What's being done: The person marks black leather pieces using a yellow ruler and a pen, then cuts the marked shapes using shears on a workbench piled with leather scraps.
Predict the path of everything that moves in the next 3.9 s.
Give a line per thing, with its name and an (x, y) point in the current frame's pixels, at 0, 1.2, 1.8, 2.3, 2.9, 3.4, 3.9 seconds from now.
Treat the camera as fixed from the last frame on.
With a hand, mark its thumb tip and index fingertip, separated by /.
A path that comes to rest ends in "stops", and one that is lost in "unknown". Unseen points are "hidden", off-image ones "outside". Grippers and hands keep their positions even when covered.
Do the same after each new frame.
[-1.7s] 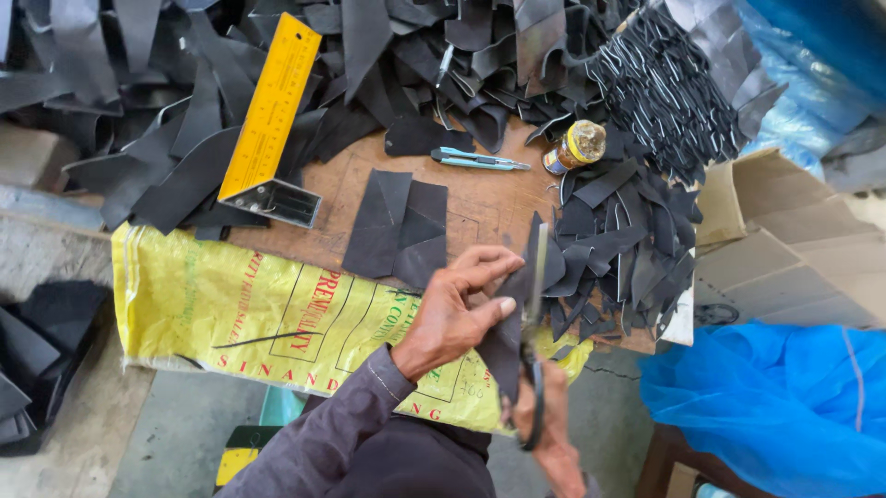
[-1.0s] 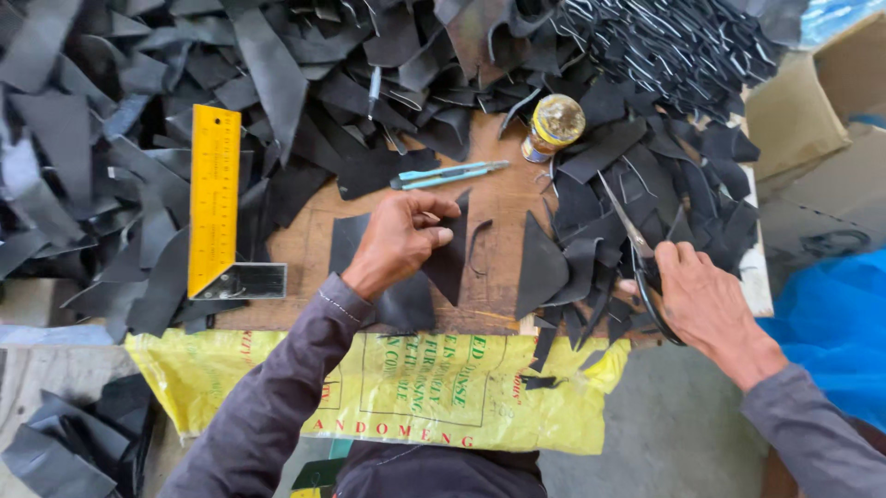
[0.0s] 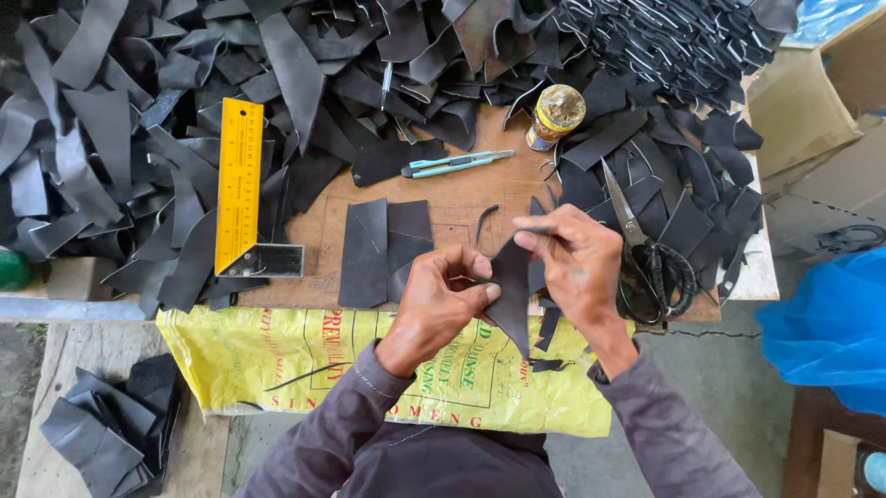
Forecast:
narrow black leather triangle: (509, 288) (474, 375) (490, 341) (480, 328) (475, 333) stops
left hand: (495, 288)/(488, 272) (472, 327)/(469, 328) (487, 338)/(473, 337) (462, 311)/(472, 293) (468, 310)/(469, 291) (459, 310)/(467, 300) (470, 305)/(469, 296)
right hand: (521, 241)/(520, 226) (473, 346)/(479, 337) (496, 288)/(503, 306) (509, 297)/(488, 291) (490, 313)/(479, 303) (474, 314)/(477, 305) (473, 305)/(481, 304)

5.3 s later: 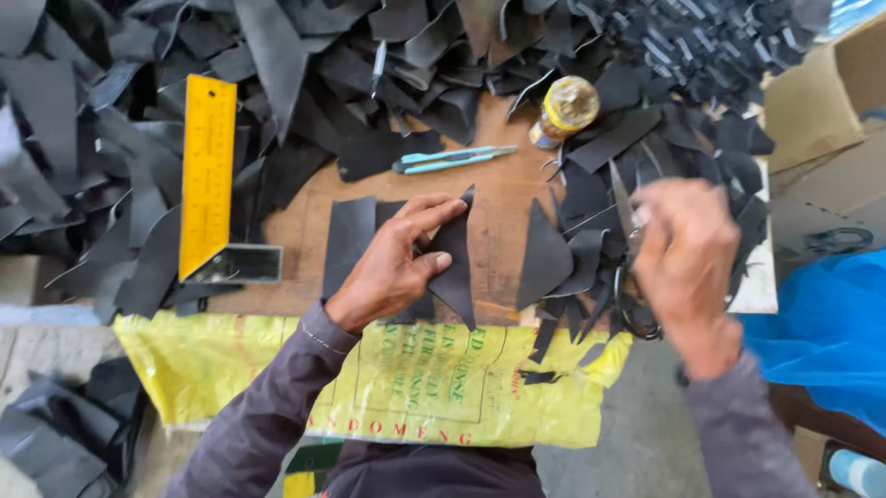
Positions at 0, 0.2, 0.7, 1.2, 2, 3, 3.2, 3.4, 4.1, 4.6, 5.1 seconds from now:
narrow black leather triangle: (451, 260) (499, 254) (491, 243) (488, 252) (479, 169) (484, 239) (482, 240) (486, 239) (485, 237) (488, 265) (498, 282)
wide black leather triangle: (544, 256) (557, 256) (526, 258) (511, 270) (501, 275) (498, 282) (493, 282) (495, 280) (497, 278) (521, 230) (507, 233)
left hand: (447, 265)/(465, 210) (490, 251)/(513, 202) (484, 235)/(513, 199) (488, 237)/(519, 201) (475, 159)/(488, 135) (498, 216)/(509, 194) (497, 214)/(507, 194) (498, 213)/(508, 200) (496, 213)/(511, 193) (483, 249)/(487, 219) (482, 270)/(480, 240)
right hand: (635, 219)/(628, 202) (573, 270)/(585, 240) (541, 266)/(550, 240) (526, 277)/(538, 254) (520, 283)/(528, 251) (513, 293)/(510, 249) (500, 296)/(502, 250) (490, 300)/(504, 247) (495, 307)/(500, 254) (543, 270)/(519, 229) (528, 270)/(512, 228)

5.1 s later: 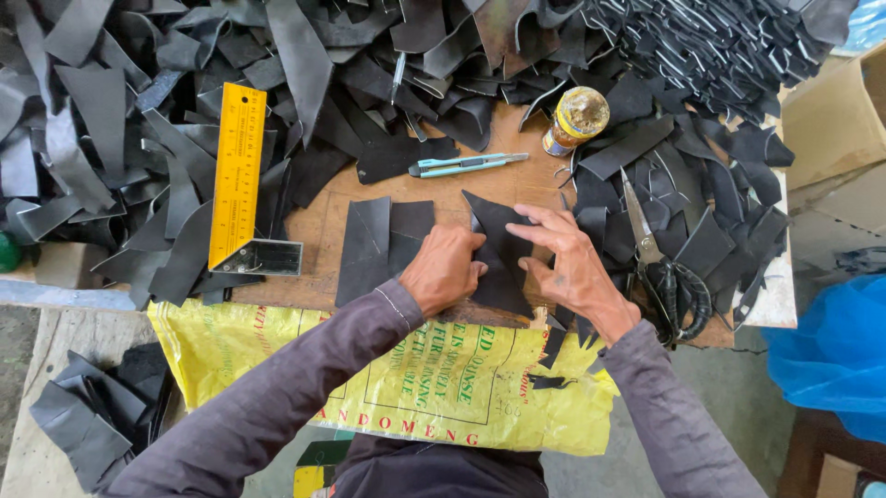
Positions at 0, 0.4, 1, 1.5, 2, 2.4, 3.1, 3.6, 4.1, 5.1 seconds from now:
wide black leather triangle: (504, 232) (503, 232) (501, 235) (496, 237) (497, 233) (495, 231) (498, 221) (501, 214) stops
small glue jar: (576, 120) (576, 120) (576, 120) (576, 120) (576, 120) (576, 120) (576, 120) (576, 120) (576, 120) (598, 124)
left hand: (480, 268)/(479, 239) (477, 265)/(478, 243) (478, 255)/(468, 258) (476, 262)/(477, 243) (476, 269)/(476, 250) (474, 276)/(474, 261) (487, 285)/(496, 257) (479, 301)/(480, 255) (487, 278)/(482, 244) (574, 137)/(587, 108)
right hand: (524, 269)/(509, 226) (511, 276)/(503, 234) (522, 265)/(502, 242) (517, 270)/(501, 243) (528, 269)/(502, 236) (530, 269)/(500, 236) (516, 277)/(497, 234) (528, 270)/(508, 240) (516, 269)/(511, 241) (551, 143)/(620, 66)

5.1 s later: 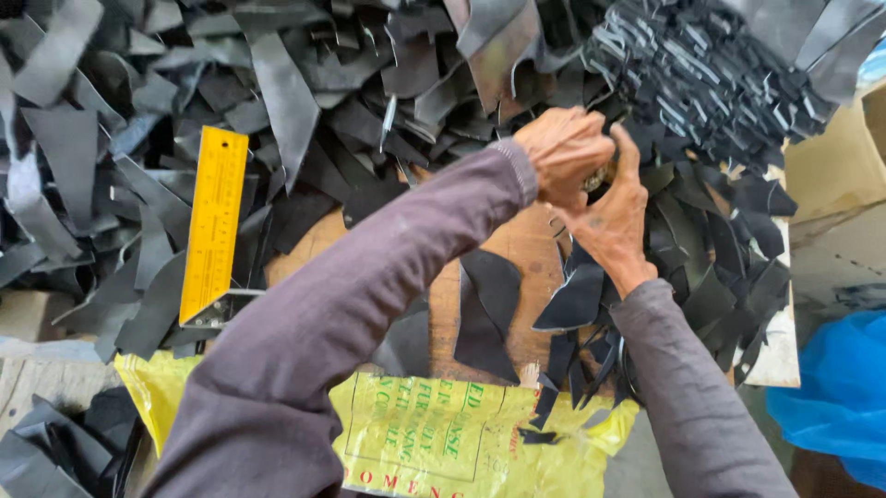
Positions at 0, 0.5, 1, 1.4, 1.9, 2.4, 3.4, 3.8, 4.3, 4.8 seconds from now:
narrow black leather triangle: (479, 336) (479, 336) (479, 336) (479, 336) (487, 352) (489, 350) (480, 386) (479, 384) (490, 397) (486, 386)
small glue jar: (595, 177) (795, 318) (735, 220) (568, 233) (553, 239) stops
glue-crusted yellow jar lid: (592, 166) (778, 306) (423, 6) (448, 99) (468, 173) stops
left hand: (570, 189)/(583, 158) (767, 327)/(818, 212) outside (482, 183)/(532, 141) (480, 327)/(463, 304) (484, 329)/(468, 302) (472, 355)/(476, 326) (476, 359)/(473, 310) (488, 368)/(489, 308) (483, 358)/(484, 301)
right hand: (546, 196)/(619, 123) (641, 224)/(675, 151) (647, 211)/(712, 196) (529, 264)/(583, 194) (599, 271)/(561, 244) (590, 263)/(553, 239) (610, 259)/(579, 246) (618, 266)/(597, 251) (509, 333)/(501, 291) (513, 364)/(503, 326)

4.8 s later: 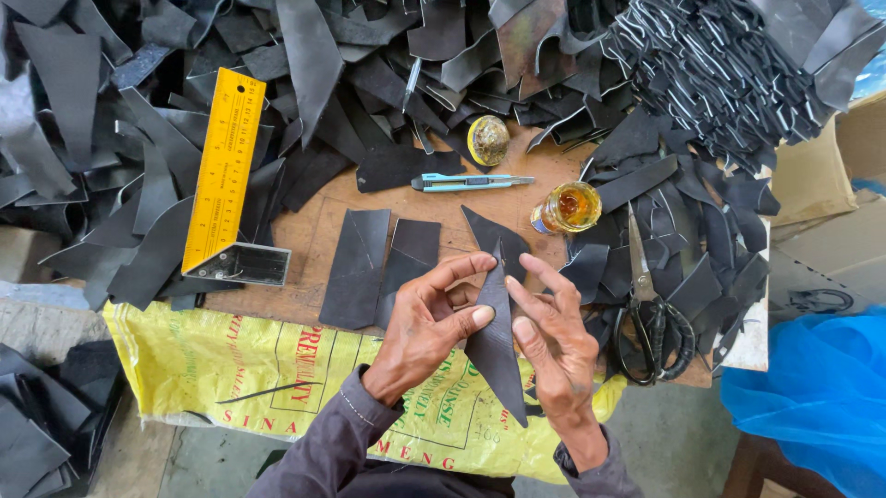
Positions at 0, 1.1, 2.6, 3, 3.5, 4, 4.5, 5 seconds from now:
narrow black leather triangle: (494, 339) (506, 355) (491, 325) stops
wide black leather triangle: (500, 239) (500, 239) (500, 239) (500, 239) (500, 239) (506, 263) (534, 263) (516, 274)
left hand: (490, 316)/(492, 263) (499, 330)/(499, 276) (481, 300)/(473, 251) (468, 316)/(461, 271) (489, 253)/(490, 230) (501, 234)/(507, 228) (498, 255)/(506, 226) (509, 247)/(526, 232)
right hand: (519, 322)/(511, 286) (532, 323)/(514, 275) (528, 372)/(518, 330) (596, 246)/(577, 218) (592, 233)/(571, 217) (624, 231)/(592, 223) (677, 322)/(678, 310) (600, 347)/(609, 317)

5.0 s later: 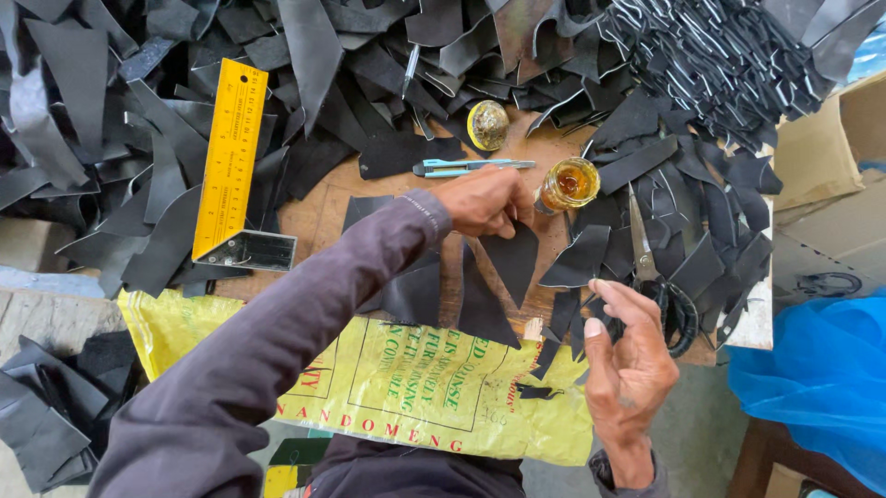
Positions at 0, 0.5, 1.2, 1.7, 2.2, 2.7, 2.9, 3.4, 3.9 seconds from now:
wide black leather triangle: (512, 256) (503, 257) (503, 259) (497, 257) (498, 253) (531, 277) (529, 312) (528, 319) (513, 299)
left hand: (506, 232)/(523, 216) (500, 234)/(515, 222) (501, 235)/(516, 225) (496, 223)/(510, 217) (498, 225)/(516, 219) (476, 292)/(499, 248) (499, 327)/(508, 271) (506, 337)/(516, 276) (496, 313)/(499, 253)
right hand: (595, 322)/(603, 292) (545, 341)/(584, 290) (511, 346)/(545, 290) (516, 350)/(545, 286) (513, 349)/(546, 285) (557, 298)/(589, 255) (558, 285)/(591, 239) (559, 284)/(573, 241) (536, 310)/(540, 267)

